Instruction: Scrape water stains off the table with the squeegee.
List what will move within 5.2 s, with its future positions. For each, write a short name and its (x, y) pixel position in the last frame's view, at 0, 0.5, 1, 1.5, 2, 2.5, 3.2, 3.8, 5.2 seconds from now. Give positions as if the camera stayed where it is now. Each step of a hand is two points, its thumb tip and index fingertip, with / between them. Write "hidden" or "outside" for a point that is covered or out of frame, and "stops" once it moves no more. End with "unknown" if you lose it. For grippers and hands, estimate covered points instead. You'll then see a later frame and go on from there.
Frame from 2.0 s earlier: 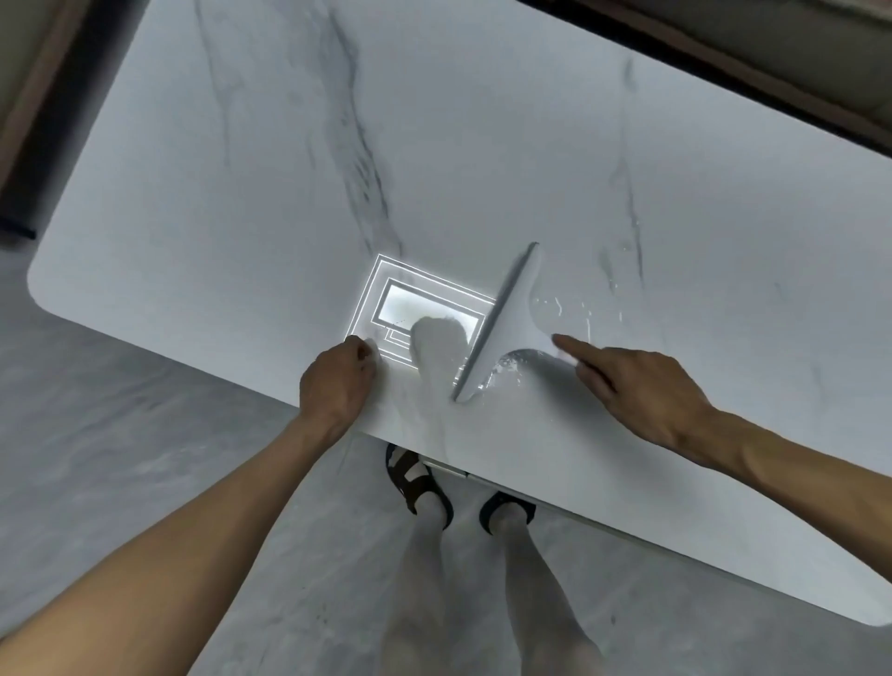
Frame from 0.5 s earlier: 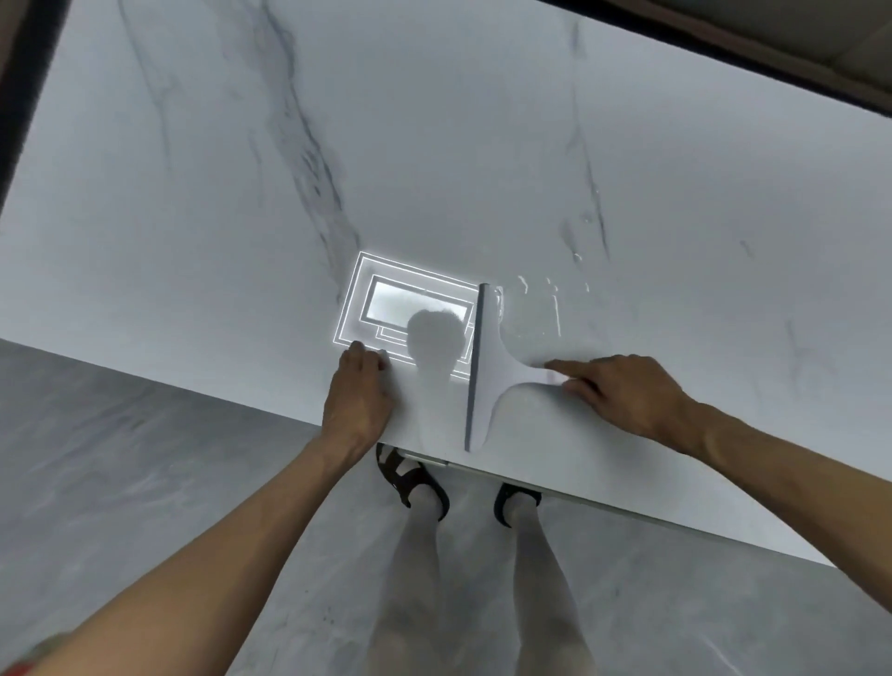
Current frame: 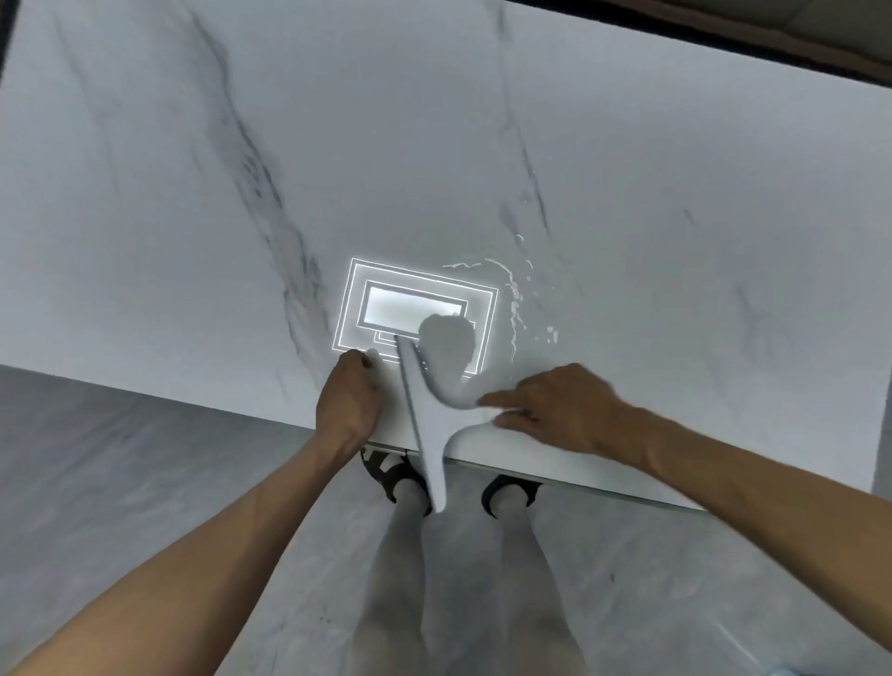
white squeegee: (440, 420) (598, 376) (534, 439) (636, 363) (432, 414) (599, 269) (454, 286) (634, 67) (655, 125)
left hand: (364, 380)/(367, 370) (444, 417)/(440, 398) (442, 407)/(439, 397) (431, 390)/(432, 384) (363, 395)/(361, 382) (388, 328)/(392, 327) (378, 311)/(362, 290) (521, 251)/(465, 178) (509, 236)/(469, 175)
right hand: (493, 419)/(474, 400) (655, 362)/(628, 353) (582, 411)/(559, 406) (700, 337)/(668, 329) (475, 380)/(458, 375) (664, 254)/(645, 249) (516, 256)/(498, 255) (699, 61)/(678, 63) (694, 147)/(682, 120)

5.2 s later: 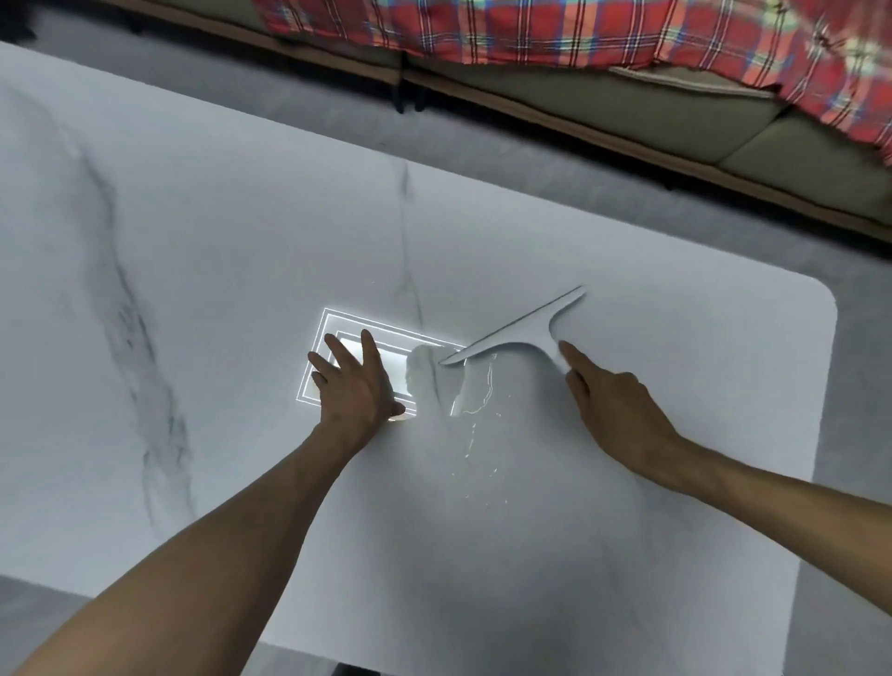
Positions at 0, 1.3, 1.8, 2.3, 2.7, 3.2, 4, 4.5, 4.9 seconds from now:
white squeegee: (531, 328) (593, 271) (676, 261) (641, 405) (575, 273) (589, 476) (470, 454) (485, 601) (370, 641)
left hand: (396, 405)/(357, 338) (461, 388)/(441, 339) unknown
right hand: (565, 361)/(559, 324) (615, 320)/(617, 288) (698, 303)/(694, 269) (663, 446)/(656, 416) (587, 316)/(588, 287) (646, 541)/(636, 490) (522, 525)/(514, 480) (559, 655)/(544, 589) (431, 659)/(415, 617)

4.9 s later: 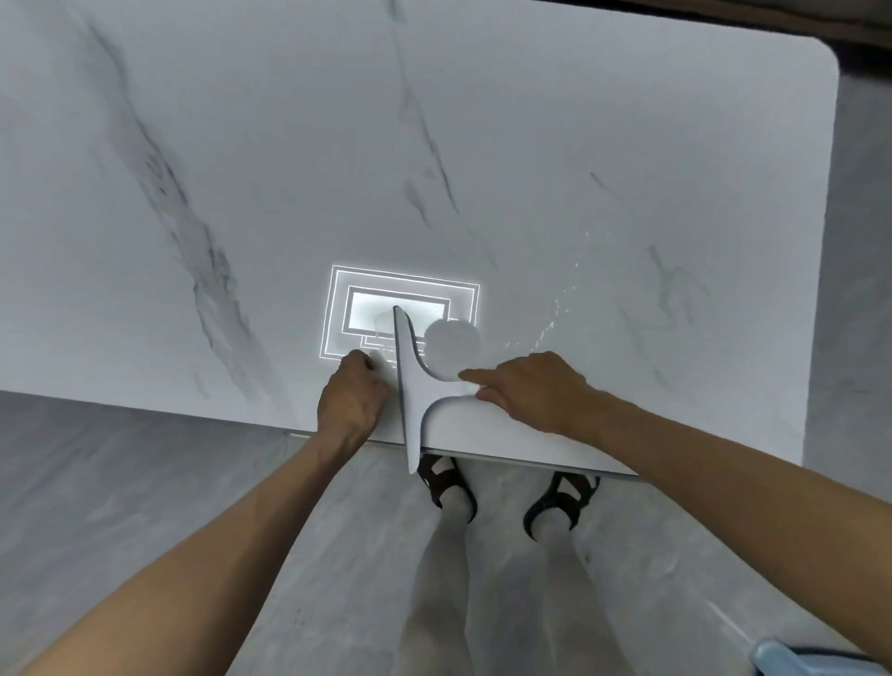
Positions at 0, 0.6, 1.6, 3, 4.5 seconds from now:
white squeegee: (422, 389) (464, 374) (530, 416) (722, 380) (616, 378)
left hand: (369, 375)/(371, 371) (381, 383)/(373, 375) (441, 406)/(435, 389) (549, 428)/(525, 411) (515, 347)/(510, 362)
right hand: (478, 392)/(460, 372) (527, 373)/(507, 355) (600, 414)/(573, 393) (783, 350)/(753, 344) (672, 368)/(644, 357)

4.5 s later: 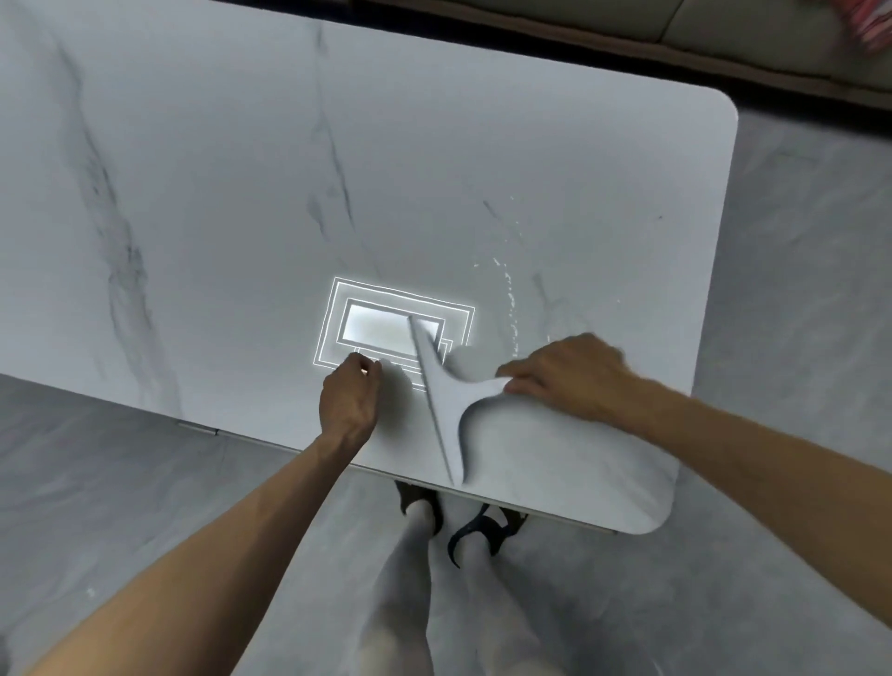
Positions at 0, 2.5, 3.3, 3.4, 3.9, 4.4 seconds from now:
white squeegee: (450, 396) (578, 190) (475, 158) (470, 198) (509, 237) (413, 273)
left hand: (369, 358)/(370, 372) (474, 279)/(451, 266) (367, 258)/(371, 287) (374, 255)/(376, 288) (370, 260)/(394, 286) (346, 267)/(362, 289)
right hand: (499, 390)/(488, 378) (602, 245)/(600, 205) (508, 199)/(501, 170) (524, 243)/(511, 209) (581, 257)/(555, 226) (476, 264)/(449, 252)

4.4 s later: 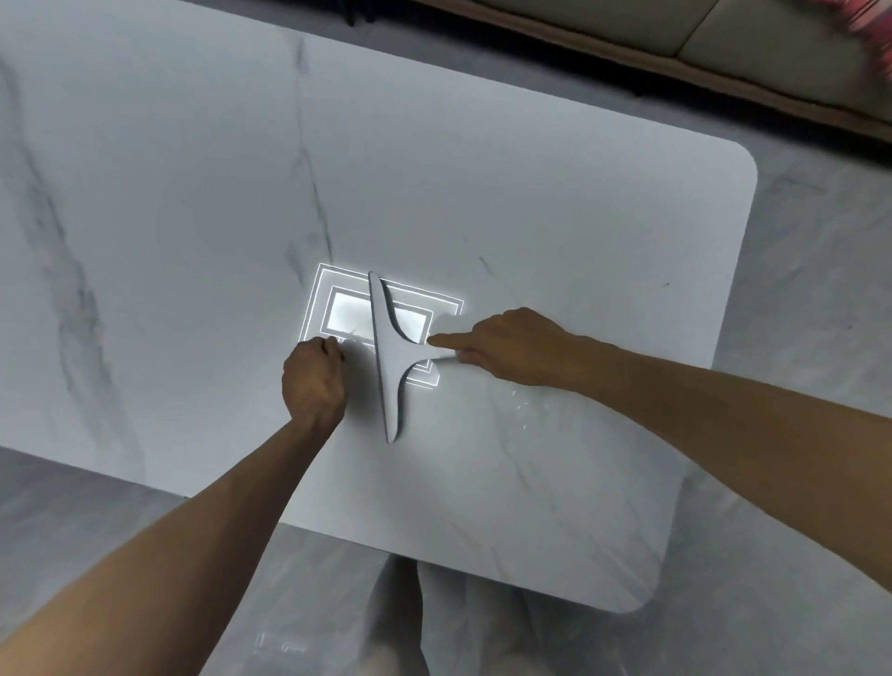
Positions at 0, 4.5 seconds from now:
white squeegee: (399, 354) (635, 407)
left hand: (325, 339)/(343, 359) (453, 422)/(445, 382)
right hand: (469, 347)/(439, 330) (680, 461)/(674, 423)

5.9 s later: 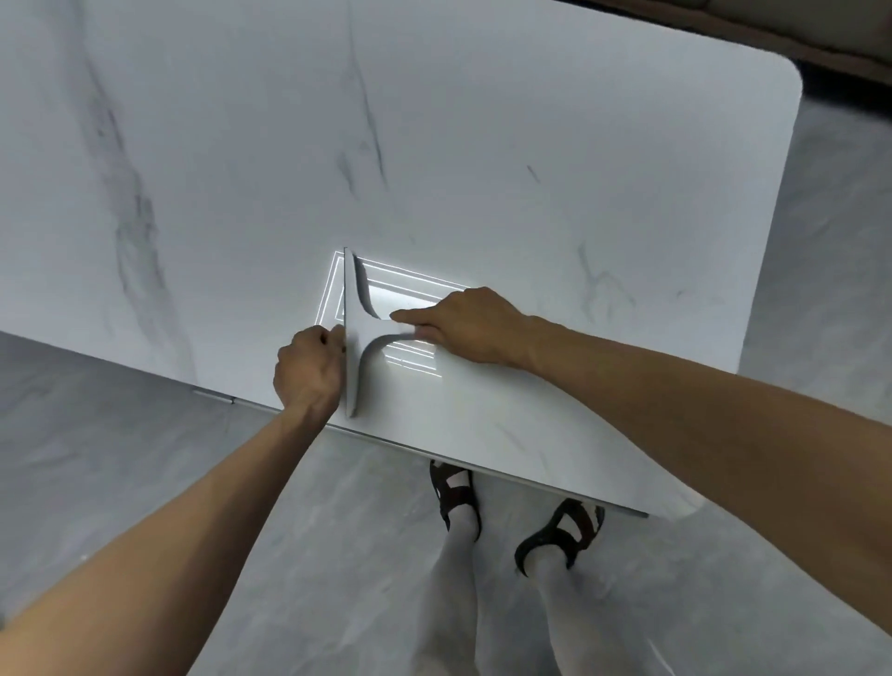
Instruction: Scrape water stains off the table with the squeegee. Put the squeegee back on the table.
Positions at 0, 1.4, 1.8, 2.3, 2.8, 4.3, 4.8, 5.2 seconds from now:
white squeegee: (365, 330) (573, 407) (677, 410) (613, 310) (706, 369) hidden hidden outside
left hand: (332, 328)/(336, 353) (502, 434)/(500, 403) (569, 440)/(550, 412) (553, 451)/(527, 420) (578, 476)/(557, 442) unknown
right hand: (414, 325)/(396, 312) (649, 403)/(618, 384) (745, 402)/(707, 383) (682, 318)/(649, 298) (796, 395)/(765, 364) unknown

